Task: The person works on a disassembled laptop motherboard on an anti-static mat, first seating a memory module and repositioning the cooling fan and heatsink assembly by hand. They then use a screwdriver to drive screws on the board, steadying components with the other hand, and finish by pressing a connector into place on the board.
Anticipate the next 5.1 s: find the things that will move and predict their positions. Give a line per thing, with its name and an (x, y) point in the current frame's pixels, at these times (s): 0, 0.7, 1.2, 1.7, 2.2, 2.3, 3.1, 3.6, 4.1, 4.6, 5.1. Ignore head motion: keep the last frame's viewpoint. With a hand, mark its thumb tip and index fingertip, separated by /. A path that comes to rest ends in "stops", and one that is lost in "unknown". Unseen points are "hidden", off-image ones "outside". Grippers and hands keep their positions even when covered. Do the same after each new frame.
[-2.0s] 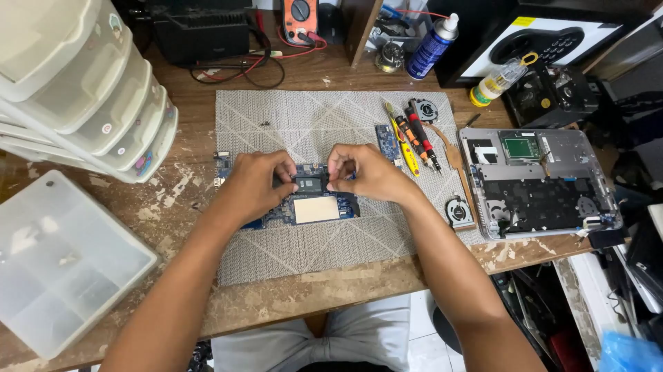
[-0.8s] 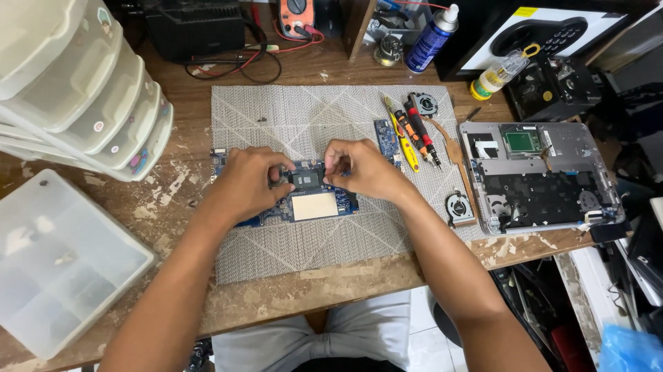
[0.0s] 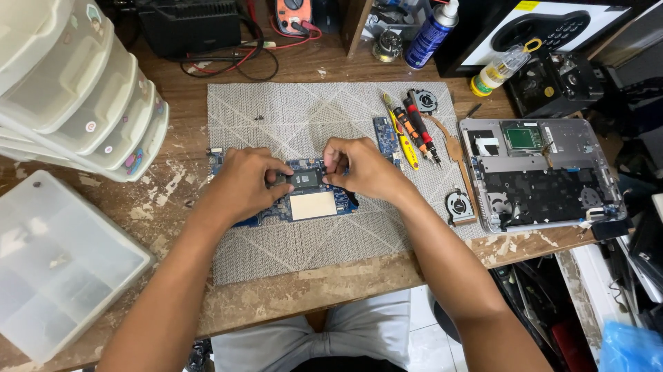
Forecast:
heatsink assembly with two fans: (454, 149) (454, 149) (454, 149) (454, 149) (454, 149) (454, 149) (451, 156) (463, 150) (422, 139) (327, 148) (309, 142)
left hand: (285, 192)/(291, 176) (285, 191)/(288, 176) (285, 190)/(288, 177) (290, 185)/(290, 174) (292, 172)/(291, 169) (293, 171)/(293, 168) (298, 172)/(296, 171) (297, 173)/(296, 174) (311, 181)/(317, 171) (322, 198)/(330, 150) (283, 187)/(321, 156)
right hand: (327, 182)/(326, 171) (326, 179)/(319, 172) (326, 184)/(321, 173) (341, 150)/(339, 143) (445, 137)/(456, 137) (447, 139)/(454, 137) (432, 137)/(454, 130) (443, 130)/(450, 125) (425, 112)/(435, 55) (325, 114)/(317, 87) (337, 108)/(327, 92)

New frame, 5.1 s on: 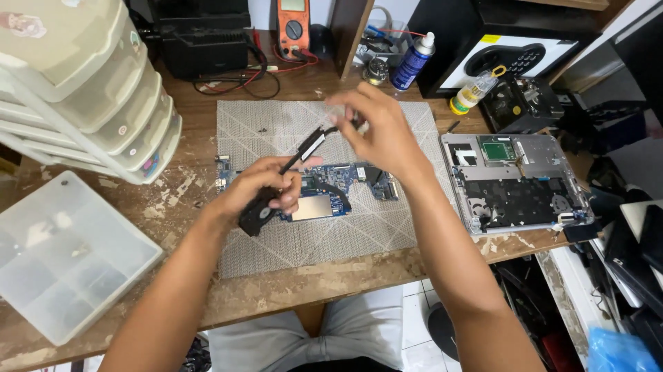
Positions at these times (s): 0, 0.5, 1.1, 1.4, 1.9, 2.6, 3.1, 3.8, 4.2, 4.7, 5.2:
heatsink assembly with two fans: (311, 144) (310, 164) (309, 171) (320, 155) (332, 140) (331, 145) stops
left hand: (287, 184)/(319, 160) (272, 180)/(316, 181) (258, 151)/(263, 130) (292, 167)/(295, 160) (305, 190)/(311, 177) (301, 189)/(307, 179) (310, 189)/(311, 179) (309, 188)/(309, 184) (305, 186)/(311, 187) (302, 185)/(315, 184) (303, 195)/(313, 168)
right hand: (334, 117)/(326, 104) (325, 169)/(311, 151) (318, 181)/(309, 161) (326, 169)/(319, 148) (336, 155)/(336, 135) (335, 160)/(335, 140) stops

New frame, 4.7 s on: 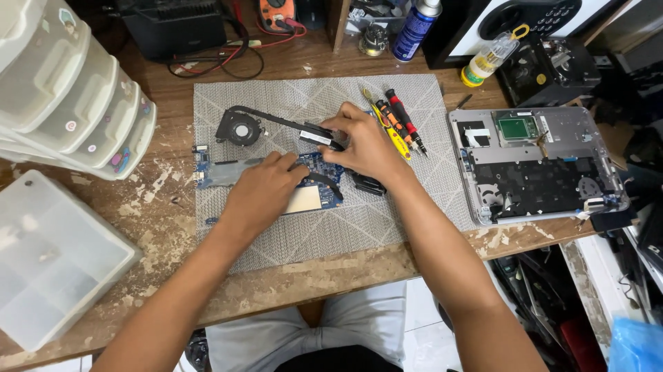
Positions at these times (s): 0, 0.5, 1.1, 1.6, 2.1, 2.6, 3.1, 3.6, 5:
heatsink assembly with two fans: (316, 134) (317, 133) (313, 135) (292, 158) (289, 160) (288, 164) (286, 173) stops
left hand: (286, 177)/(302, 176) (285, 189)/(296, 158) (259, 172)/(265, 160) (261, 182)/(267, 152) (266, 183)/(269, 146) (255, 173)/(260, 158) (248, 177)/(257, 176) (250, 178)/(258, 177) (268, 185)/(270, 171)
right hand: (323, 150)/(322, 126) (322, 148)/(323, 127) (320, 151)/(320, 128) (302, 170)/(297, 147) (301, 174)/(295, 150) (300, 176)/(291, 153) (302, 183)/(292, 166) (301, 184)/(293, 169) (313, 174)/(298, 156)

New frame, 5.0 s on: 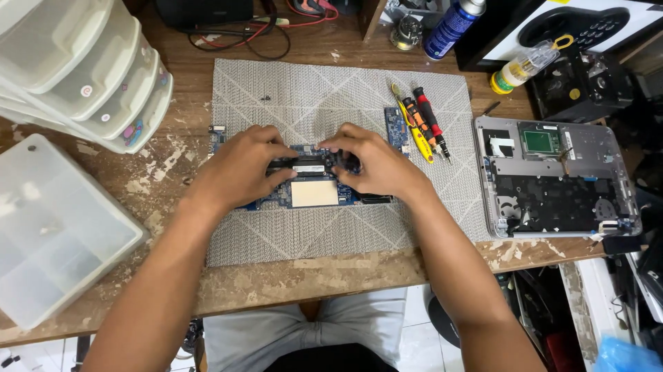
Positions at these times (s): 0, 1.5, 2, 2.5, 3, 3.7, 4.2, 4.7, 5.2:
left hand: (288, 175)/(290, 162) (296, 174)/(300, 160) (298, 175)/(300, 161) (294, 177)/(296, 148) (295, 180)/(295, 145) (298, 180)/(306, 139) stops
right hand: (336, 170)/(322, 149) (337, 174)/(332, 168) (337, 173)/(330, 164) (335, 175)/(326, 146) stops

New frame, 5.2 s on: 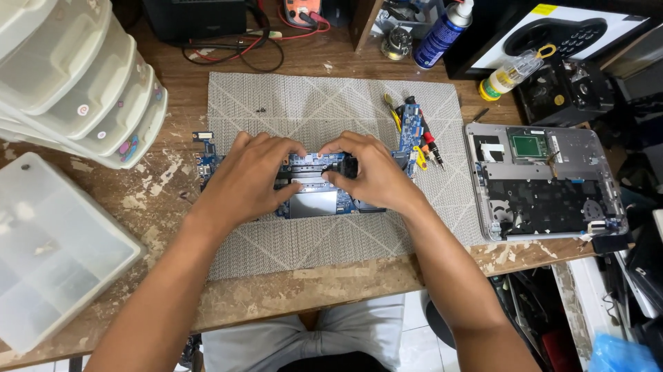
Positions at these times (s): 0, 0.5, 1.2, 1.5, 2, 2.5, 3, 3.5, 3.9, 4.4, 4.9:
left hand: (295, 191)/(302, 152) (295, 191)/(307, 147) (296, 191)/(302, 159) (295, 189)/(302, 157) (293, 189)/(298, 155) (293, 187)/(296, 155) (295, 189)/(294, 161) (293, 188)/(292, 161) (294, 187)/(295, 169) stops
right hand: (329, 178)/(320, 154) (329, 182)/(319, 153) (337, 182)/(330, 152) (335, 183)/(330, 152) (334, 181)/(329, 152) (333, 181)/(330, 153) (332, 182)/(330, 154) (332, 181)/(331, 154) (350, 205)/(347, 186) stops

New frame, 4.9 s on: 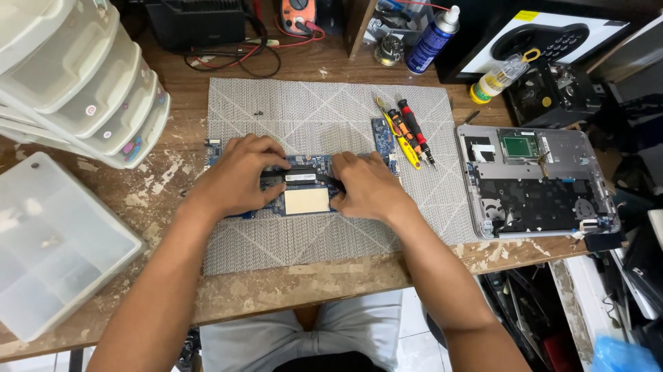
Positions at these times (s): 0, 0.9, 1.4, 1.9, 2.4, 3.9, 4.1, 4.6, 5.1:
heatsink assembly with two fans: (300, 176) (305, 175) (313, 176) (318, 178) (312, 177) (302, 172) stops
red and black screwdriver: (414, 127) (414, 127) (414, 127) (414, 127) (414, 127) (414, 127) (414, 127) (423, 118) (448, 119)
orange and black screwdriver: (406, 132) (406, 132) (406, 132) (406, 132) (406, 132) (406, 132) (406, 132) (406, 132) (432, 120)
left hand: (281, 189)/(286, 169) (306, 199)/(315, 188) (338, 217)/(338, 212) (337, 217)/(336, 213) (337, 216)/(337, 209) (286, 160)/(284, 156) (287, 163)/(288, 160) (292, 173)/(291, 162) (291, 168)/(290, 161)
right hand: (344, 199)/(338, 182) (360, 192)/(360, 185) (361, 210)/(356, 197) (360, 215)/(354, 200) (353, 207)/(348, 189) (404, 132)/(409, 129) (421, 135)/(424, 122) (413, 143)/(413, 134) (420, 139)/(423, 134)

